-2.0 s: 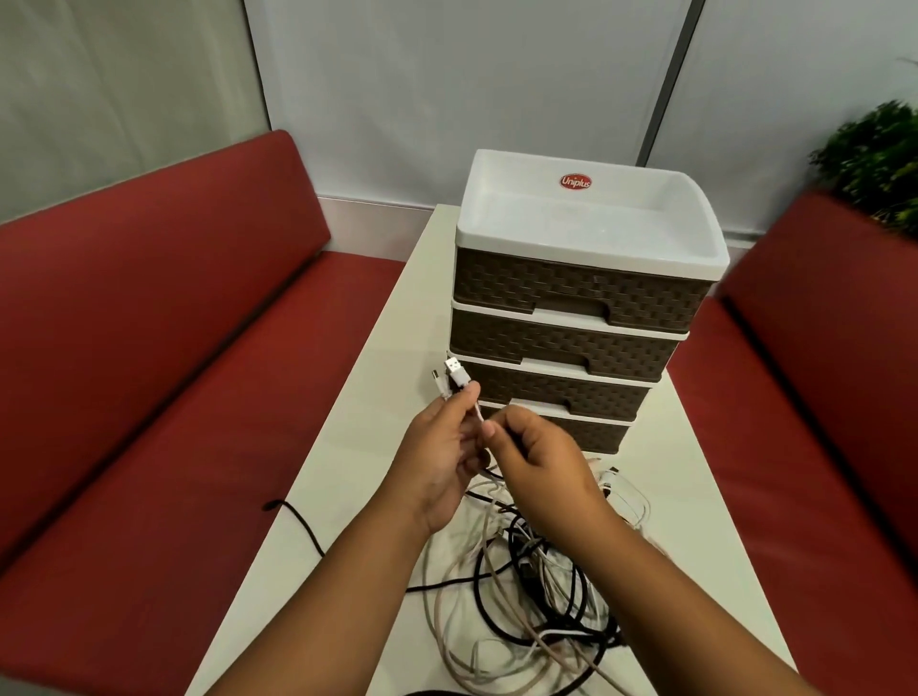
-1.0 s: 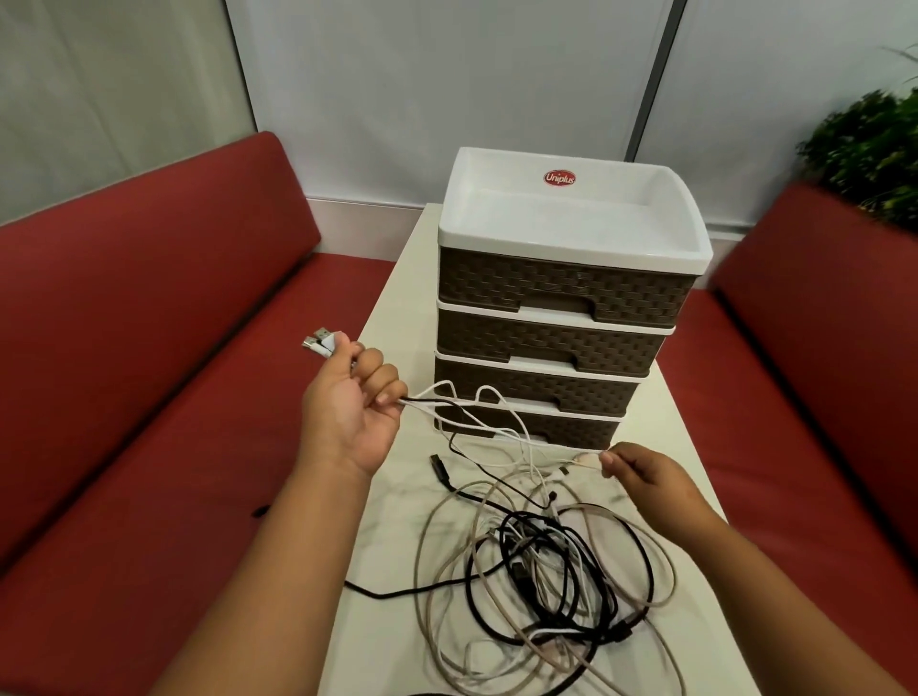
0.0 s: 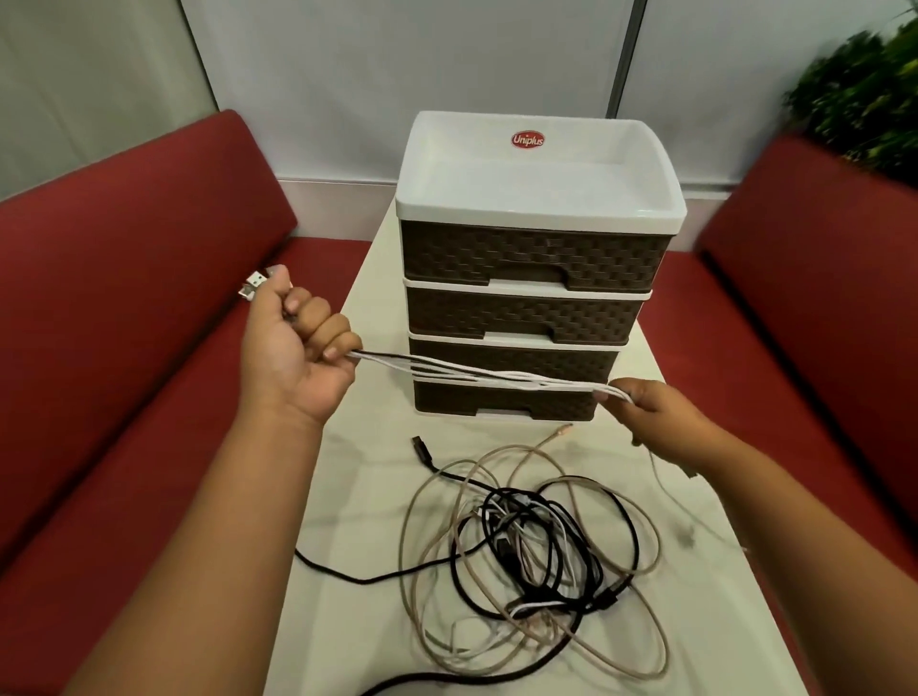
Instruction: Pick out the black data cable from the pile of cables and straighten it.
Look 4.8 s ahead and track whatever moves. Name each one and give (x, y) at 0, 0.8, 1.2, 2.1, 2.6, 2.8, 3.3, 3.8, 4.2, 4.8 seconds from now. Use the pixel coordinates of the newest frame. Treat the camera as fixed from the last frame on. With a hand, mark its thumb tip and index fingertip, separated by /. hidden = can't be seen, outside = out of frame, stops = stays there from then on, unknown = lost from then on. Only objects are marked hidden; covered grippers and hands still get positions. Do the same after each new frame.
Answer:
bundle of mostly white USB cables: (452, 372) (406, 447) (411, 462) (432, 435) (419, 424) (417, 408) (407, 385) (416, 374) (427, 379) (430, 390)
white data cable: (514, 606) (514, 606) (531, 597) (470, 519) (443, 473) (481, 481) (525, 473) (586, 296) (556, 345) (510, 477)
left hand: (291, 270)/(295, 314) (316, 387)/(303, 430) (336, 401)/(319, 444) (428, 387)/(439, 418) (339, 337)/(360, 373) (307, 311)/(325, 346) (271, 275)/(289, 314) (273, 271)/(289, 313) (286, 284)/(302, 323) (314, 298)/(326, 335)
right hand: (595, 392)/(606, 420) (561, 474)/(566, 441) (553, 515)/(565, 525) (432, 437)/(434, 436) (460, 466)/(457, 486) (503, 480)/(510, 500) (546, 450)/(544, 477) (650, 275)/(639, 306) (588, 334)/(585, 355) (497, 539)/(516, 542)

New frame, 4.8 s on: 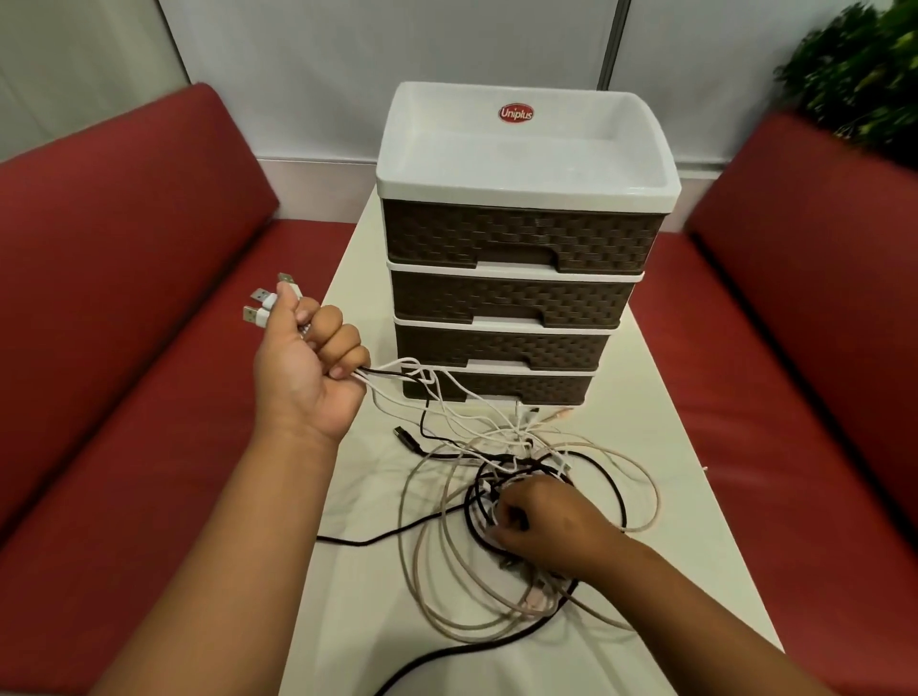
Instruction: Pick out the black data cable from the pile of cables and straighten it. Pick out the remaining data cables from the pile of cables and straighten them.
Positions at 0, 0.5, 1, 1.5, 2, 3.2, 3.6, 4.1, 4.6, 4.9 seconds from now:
bundle of mostly white USB cables: (416, 377) (422, 376) (438, 394) (443, 362) (460, 340) (418, 444) (421, 456) (420, 457) (402, 454) (395, 452)
white data cable: (499, 466) (560, 391) hidden hidden hidden hidden hidden hidden hidden hidden
black data cable with silver plug: (574, 481) (574, 481) (574, 481) (574, 481) (574, 481) (574, 481) (574, 481) (601, 622) (651, 523) (566, 502)
left hand: (291, 283)/(305, 322) (296, 278)/(305, 333) (396, 275)/(376, 333) (338, 241)/(316, 308) (276, 231)/(268, 300) (299, 357)/(284, 403) (321, 367)/(309, 397) (312, 369)/(294, 413) (314, 358)/(295, 398) (314, 355)/(292, 397)
right hand: (487, 527)/(506, 529) (594, 377)/(597, 393) (418, 431)/(418, 367) (491, 375)/(506, 398) (602, 368)/(618, 381) (585, 486)/(581, 416) (537, 555)/(530, 534) (579, 486)/(589, 500) (673, 324)/(661, 348) (600, 383)/(604, 400)

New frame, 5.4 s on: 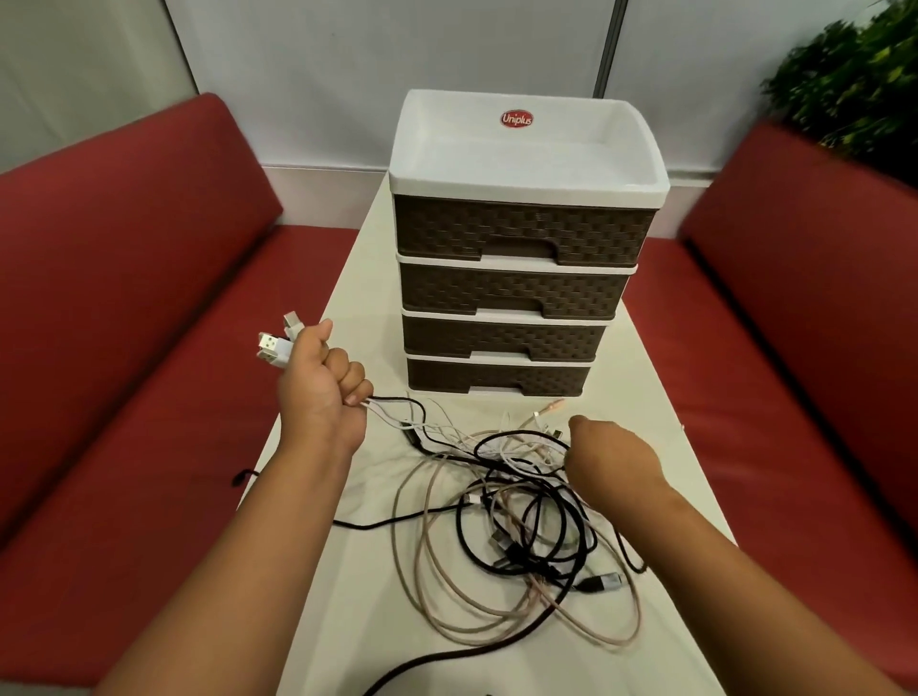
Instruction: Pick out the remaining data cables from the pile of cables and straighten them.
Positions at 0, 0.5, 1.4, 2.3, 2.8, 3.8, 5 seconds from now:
bundle of mostly white USB cables: (407, 420) (415, 417) (438, 403) (402, 356) (431, 359) (458, 333) (453, 252)
black data cable with silver plug: (552, 495) (538, 485) (583, 445) (489, 467) (500, 478) (524, 452) (572, 354)
left hand: (334, 329)/(316, 363) (343, 329)/(327, 359) (375, 295)/(396, 337) (340, 278)/(376, 315) (371, 244)/(400, 298) (440, 271)/(464, 306) (313, 145)/(342, 194)
right hand: (584, 450)/(576, 444) (516, 549)/(529, 538) (507, 285)/(497, 266) (440, 382)/(447, 405) (411, 379)/(417, 370) (463, 346)/(472, 371) (540, 226)/(543, 238)

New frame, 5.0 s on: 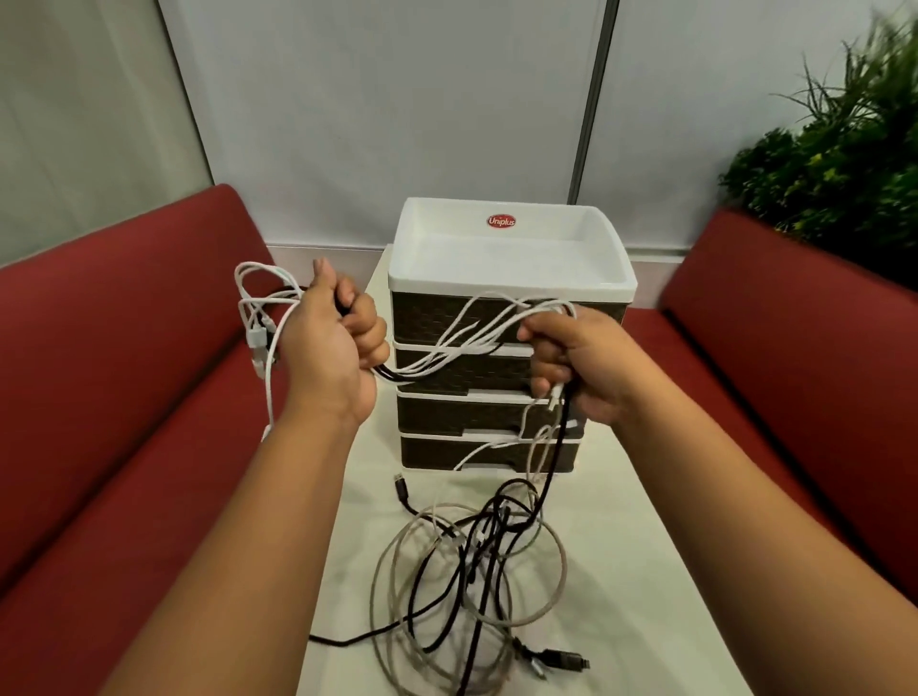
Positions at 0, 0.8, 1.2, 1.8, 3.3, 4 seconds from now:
bundle of mostly white USB cables: (445, 349) (416, 438) (435, 468) (430, 397) (437, 406) (443, 433)
black data cable with silver plug: (556, 445) (553, 529) (531, 500) (510, 418) (655, 241) (579, 522)
left hand: (323, 261)/(347, 303) (328, 332)/(351, 365) (393, 356)/(402, 395) (501, 378)/(505, 409) (415, 276)/(439, 318) (385, 306)/(396, 363)
right hand: (523, 323)/(526, 335) (550, 576)/(577, 576) (539, 464)/(547, 487) (534, 347)/(519, 373) (564, 354)/(554, 362) (565, 458)/(568, 436)

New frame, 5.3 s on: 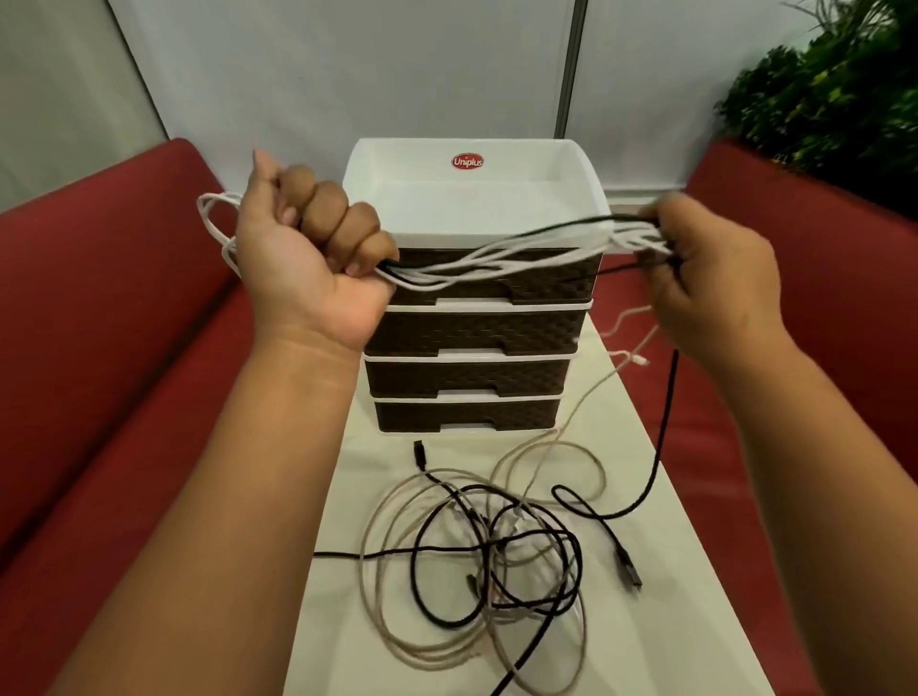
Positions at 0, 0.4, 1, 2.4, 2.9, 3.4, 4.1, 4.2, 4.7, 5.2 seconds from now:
bundle of mostly white USB cables: (488, 261) (481, 205) (476, 424) (417, 456) (446, 346) (448, 336) (376, 433) (378, 433) (379, 438) (382, 452)
black data cable with silver plug: (660, 445) (601, 390) (620, 508) (513, 498) (617, 450) (636, 459) (591, 470) (588, 468) (590, 536) (579, 540)
beige braided cable: (459, 571) (459, 571) (459, 571) (459, 571) (459, 571) (459, 571) (459, 571) (459, 571) (456, 500) (456, 491)
left hand: (279, 152)/(298, 225) (250, 130)/(261, 203) (355, 301)/(370, 361) (313, 328)/(307, 394) (201, 259)/(217, 333) (180, 260)/(202, 328) (269, 337)/(278, 381) (269, 333)/(277, 378) (301, 314)/(306, 373) (304, 328)/(304, 384)
right hand: (653, 242)/(638, 236) (612, 158)/(611, 183) (553, 458)/(556, 435) (497, 504)/(519, 516) (620, 311)/(630, 321) (599, 286)/(613, 317) (446, 507)/(453, 501) (454, 529)/(466, 518) (488, 417)/(497, 435) (535, 411)/(539, 425)

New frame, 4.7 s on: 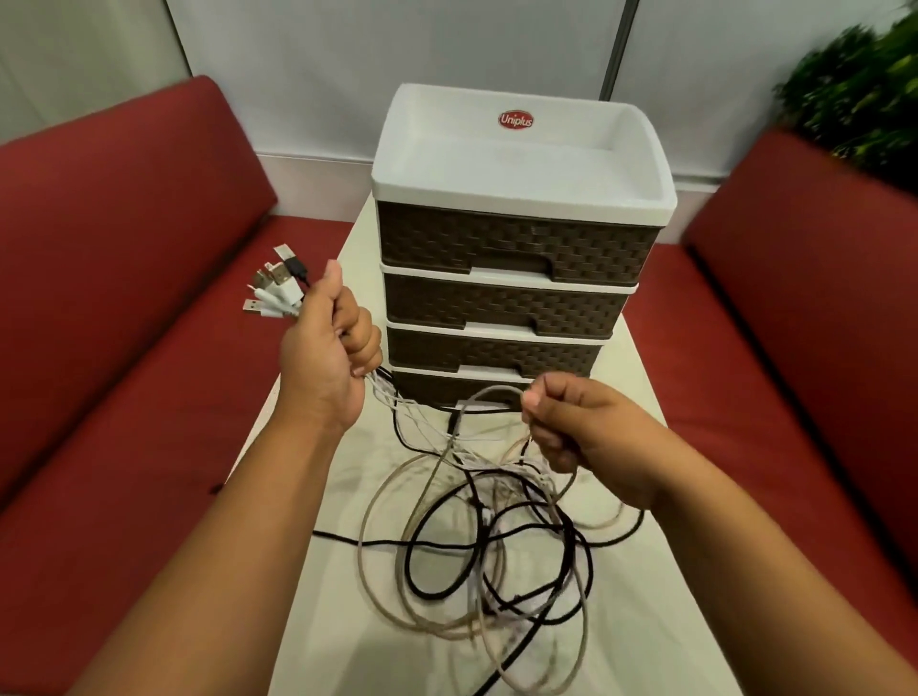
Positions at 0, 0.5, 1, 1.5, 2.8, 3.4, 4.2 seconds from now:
bundle of mostly white USB cables: (404, 408) (407, 422) (400, 456) (390, 477) (384, 444) (367, 401) (442, 344)
black data cable with silver plug: (624, 534) (611, 536) (610, 493) (595, 495) (468, 439) (534, 409) hidden
thick black cable: (485, 545) (485, 545) (485, 545) (454, 629) (479, 398) (425, 440) (465, 417)
beige braided cable: (480, 481) (479, 471) (416, 542) stops
left hand: (332, 267)/(334, 331) (334, 283)/(331, 344) (324, 337)/(327, 398) (320, 356)/(314, 422) (399, 379)/(408, 364) (371, 304)/(399, 365) (412, 171)/(385, 242)
right hand: (523, 397)/(531, 418) (568, 395)/(570, 410) (468, 674)/(457, 663) (453, 631)/(455, 634) (469, 301)/(436, 313) (425, 442)/(421, 485) (417, 376)/(420, 374)

